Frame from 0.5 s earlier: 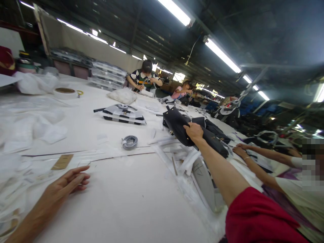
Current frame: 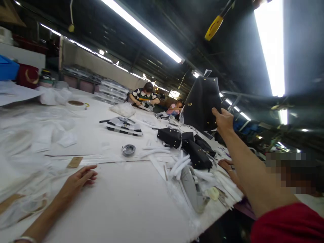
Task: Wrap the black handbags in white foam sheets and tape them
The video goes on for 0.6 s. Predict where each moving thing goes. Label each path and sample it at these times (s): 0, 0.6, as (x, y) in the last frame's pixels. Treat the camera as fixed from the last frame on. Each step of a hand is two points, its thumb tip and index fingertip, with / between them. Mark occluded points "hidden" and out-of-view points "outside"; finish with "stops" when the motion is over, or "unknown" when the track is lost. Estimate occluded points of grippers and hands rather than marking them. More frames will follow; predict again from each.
black handbag with gold clasp: (201, 105) outside
left hand: (97, 169)/(96, 168) outside/(49, 230)
right hand: (212, 108)/(212, 109) outside

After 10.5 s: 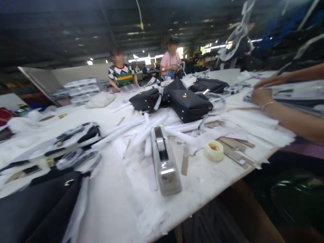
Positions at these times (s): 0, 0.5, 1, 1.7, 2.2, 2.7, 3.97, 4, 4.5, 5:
stack of white foam sheets: hidden hidden hidden (85, 143) (24, 143) stops
single white foam sheet: hidden hidden hidden hidden hidden hidden outside outside (12, 166) (42, 160)

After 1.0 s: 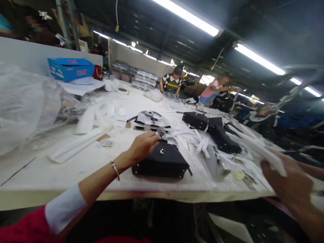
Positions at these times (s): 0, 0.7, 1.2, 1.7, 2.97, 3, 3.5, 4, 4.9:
stack of white foam sheets: (261, 154) (183, 132) (175, 122) stops
single white foam sheet: hidden hidden hidden hidden (148, 120) (148, 121) (144, 122) (149, 125) (151, 128)
left hand: (158, 143)/(160, 142) (152, 125)/(155, 123) (154, 124)/(155, 125) (149, 130)/(151, 132) (152, 114)/(151, 117) (152, 116)/(151, 118) (147, 118)/(151, 116) (147, 121)/(153, 121) (151, 123)/(155, 125)
right hand: (253, 149)/(247, 143) (182, 141)/(180, 133) (168, 156)/(166, 152) (184, 145)/(177, 139) (162, 124)/(163, 123) (161, 125)/(162, 124) (156, 128)/(160, 126) (159, 126)/(162, 126) (160, 124)/(162, 127)

